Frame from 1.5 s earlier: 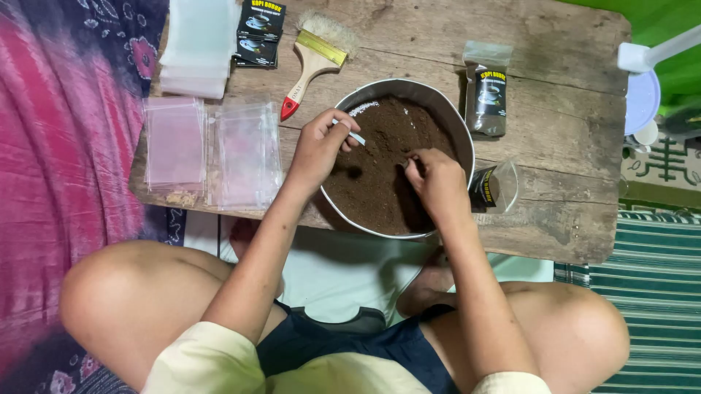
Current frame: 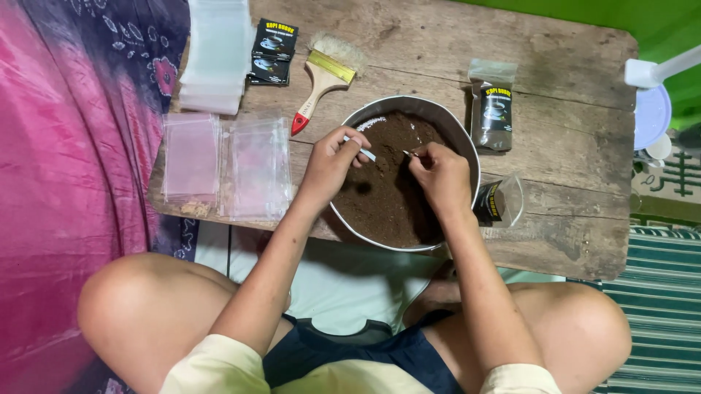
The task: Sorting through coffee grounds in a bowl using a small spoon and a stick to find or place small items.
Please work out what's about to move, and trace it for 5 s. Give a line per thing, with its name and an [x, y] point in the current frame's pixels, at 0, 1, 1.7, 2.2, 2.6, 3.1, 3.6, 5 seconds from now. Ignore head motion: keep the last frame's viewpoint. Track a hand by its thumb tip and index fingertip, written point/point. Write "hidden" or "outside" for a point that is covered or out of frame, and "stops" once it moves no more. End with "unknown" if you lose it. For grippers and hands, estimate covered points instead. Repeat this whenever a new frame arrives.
small white plastic spoon: [368, 154] [361, 150] [368, 147] [361, 141] [365, 140] [362, 144] [365, 143] [481, 177]
small metal spoon: [410, 154] [407, 160] [406, 154] [425, 172] [423, 167] [412, 170] stops
open clear coffee pouch with black label: [498, 202] [498, 202] [498, 202] [498, 202] [498, 202] [498, 202] [498, 202] [470, 198]
left hand: [358, 142]/[369, 145] [352, 139]/[363, 142] [356, 133]/[366, 134] [346, 126]/[355, 128] [351, 125]/[362, 127] [349, 130]/[360, 131] [352, 128]/[361, 129] [477, 168]/[486, 173]
right hand: [414, 161]/[417, 156] [402, 168]/[401, 151] [408, 172]/[413, 134] [429, 178]/[428, 172] [424, 172]/[422, 158] [412, 177]/[413, 159] [411, 172]/[431, 128] [443, 210]/[472, 163]

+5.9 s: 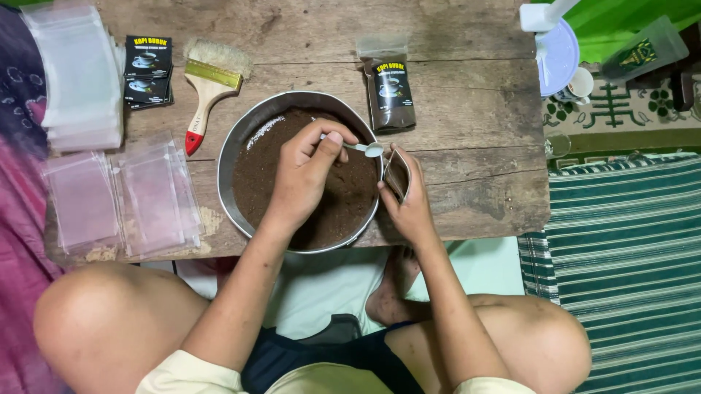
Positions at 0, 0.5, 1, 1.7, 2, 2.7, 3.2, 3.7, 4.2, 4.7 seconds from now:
small white plastic spoon: [357, 147] [346, 146] [342, 146] [340, 149] [335, 145] [315, 139] [309, 183] [304, 214] [290, 135] [279, 166]
small metal spoon: [318, 175] [318, 175] [318, 175] [318, 175] [318, 175] [318, 175] [318, 175] [326, 174] [318, 147] [329, 164]
left hand: [341, 136]/[357, 142] [329, 137]/[345, 140] [323, 136]/[339, 140] [321, 139]/[337, 144] [316, 137]/[332, 141] [299, 130]/[316, 135] [296, 202]/[300, 200] [300, 201]/[309, 207] [291, 150]/[297, 142] [275, 171]/[282, 168]
right hand: [377, 183]/[394, 144] [377, 187]/[405, 144] [375, 193]/[413, 136] [383, 187]/[407, 146] [372, 198]/[406, 144] [385, 223]/[438, 127] [311, 194]/[314, 140] [325, 181]/[322, 176] [320, 153]/[309, 141] [331, 171]/[324, 163]

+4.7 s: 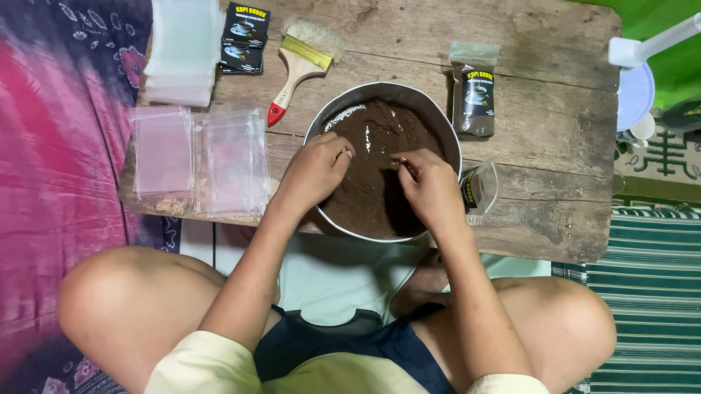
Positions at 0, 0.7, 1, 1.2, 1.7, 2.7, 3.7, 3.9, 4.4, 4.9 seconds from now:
small white plastic spoon: [349, 153] [365, 159] [362, 148] [359, 146] [359, 141] [467, 157] [401, 129] [363, 139] [367, 154] [371, 168]
left hand: [346, 158]/[350, 156] [361, 153]/[369, 153] [357, 140]/[364, 139] [353, 137]/[361, 137] [350, 131]/[358, 130] [462, 145]/[468, 147] [395, 123]/[405, 125] [360, 139]/[367, 138] [354, 150]/[358, 149] [370, 165]/[375, 170]
right hand: [400, 168]/[393, 159] [394, 173]/[389, 165] [400, 165]/[395, 160] [395, 170]/[394, 160] [401, 164]/[410, 125] [448, 199]/[507, 148] [492, 188]/[537, 141] [472, 185]/[484, 158] [384, 160]/[387, 135] [407, 173]/[399, 168]

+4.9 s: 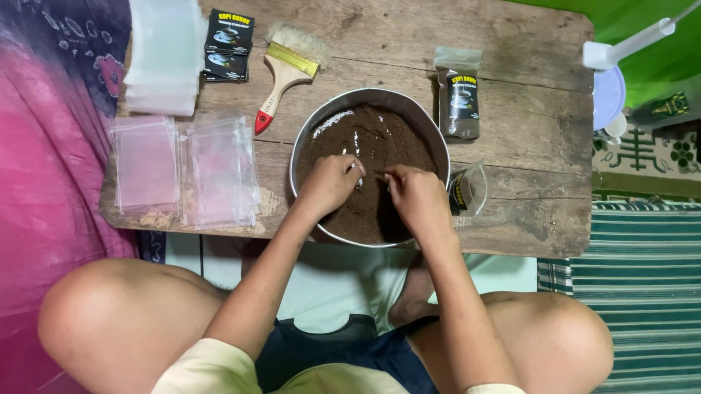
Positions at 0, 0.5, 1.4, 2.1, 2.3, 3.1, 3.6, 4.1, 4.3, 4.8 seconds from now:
small white plastic spoon: [358, 176] [366, 171] [351, 154] [399, 159] [425, 164] [459, 175] [458, 164] [432, 156] [423, 156] [407, 155]
open clear coffee pouch with black label: [468, 190] [468, 190] [468, 190] [468, 190] [468, 190] [456, 194] [466, 190] [457, 185] stops
left hand: [358, 174]/[363, 178] [359, 161]/[367, 163] [341, 144]/[351, 144] [390, 144]/[396, 145] [417, 150]/[422, 152] [454, 174]/[459, 172] [449, 158]/[455, 159] [422, 147]/[429, 150] [414, 148]/[421, 151] [399, 147]/[407, 151]
right hand: [394, 180]/[386, 175] [401, 182]/[394, 175] [387, 183]/[401, 145] [433, 217]/[482, 143] [436, 228]/[489, 149] [428, 214]/[454, 156] [437, 197]/[459, 158] [433, 198]/[460, 155] [433, 192]/[468, 148] [430, 190]/[483, 151]

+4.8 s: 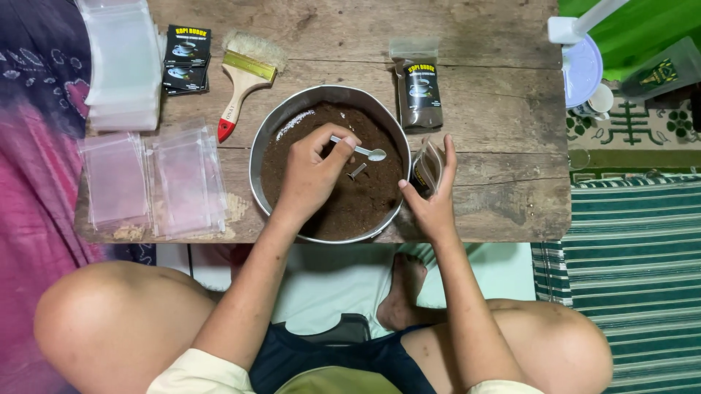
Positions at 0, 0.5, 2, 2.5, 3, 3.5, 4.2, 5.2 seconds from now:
small white plastic spoon: [360, 150] [337, 153] hidden [310, 162] [318, 161] [320, 157] [322, 153] [318, 147]
small metal spoon: [357, 171] [357, 171] [350, 143] [364, 157] [357, 158] [354, 157] [351, 155] [353, 173]
left hand: [351, 143]/[360, 146] [325, 147]/[335, 150] [320, 146]/[322, 146] [317, 164]/[322, 165] [319, 155]/[324, 157] [312, 151]/[321, 156] [309, 139]/[322, 144] [307, 136]/[317, 140]
right hand: [402, 183]/[452, 137] [414, 190]/[471, 125] [353, 145]/[348, 137] [365, 162]/[365, 156] [365, 156]/[363, 150] [359, 148]/[359, 143] [355, 157]/[353, 151] [350, 174]/[359, 137]

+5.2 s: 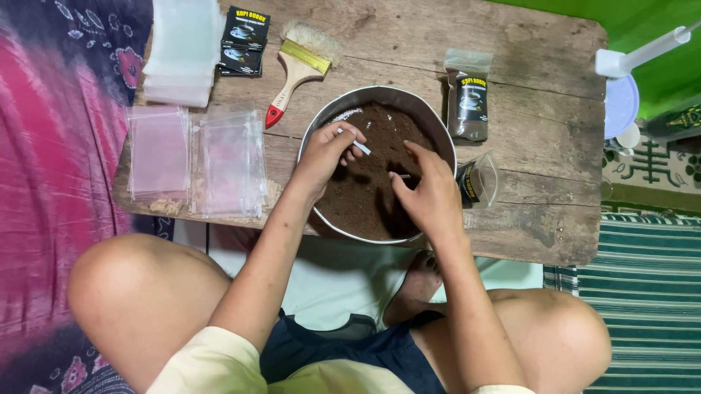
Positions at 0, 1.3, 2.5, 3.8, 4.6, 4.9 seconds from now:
small white plastic spoon: [361, 147] [459, 161] [412, 143] hidden [369, 138] hidden
small metal spoon: [403, 176] [403, 176] [403, 176] [402, 178] [392, 146] [389, 159]
open clear coffee pouch with black label: [476, 181] [466, 188] [457, 186] [477, 187] stops
left hand: [353, 134]/[362, 140] [453, 146]/[457, 151] [405, 133]/[414, 139] [390, 195]/[388, 194] [369, 153]/[371, 151] [366, 167]/[369, 167]
right hand: [393, 177]/[407, 142] [443, 209]/[466, 150] [436, 197]/[462, 166] [403, 185]/[401, 139] [400, 153]/[393, 147] [394, 160]/[389, 158]

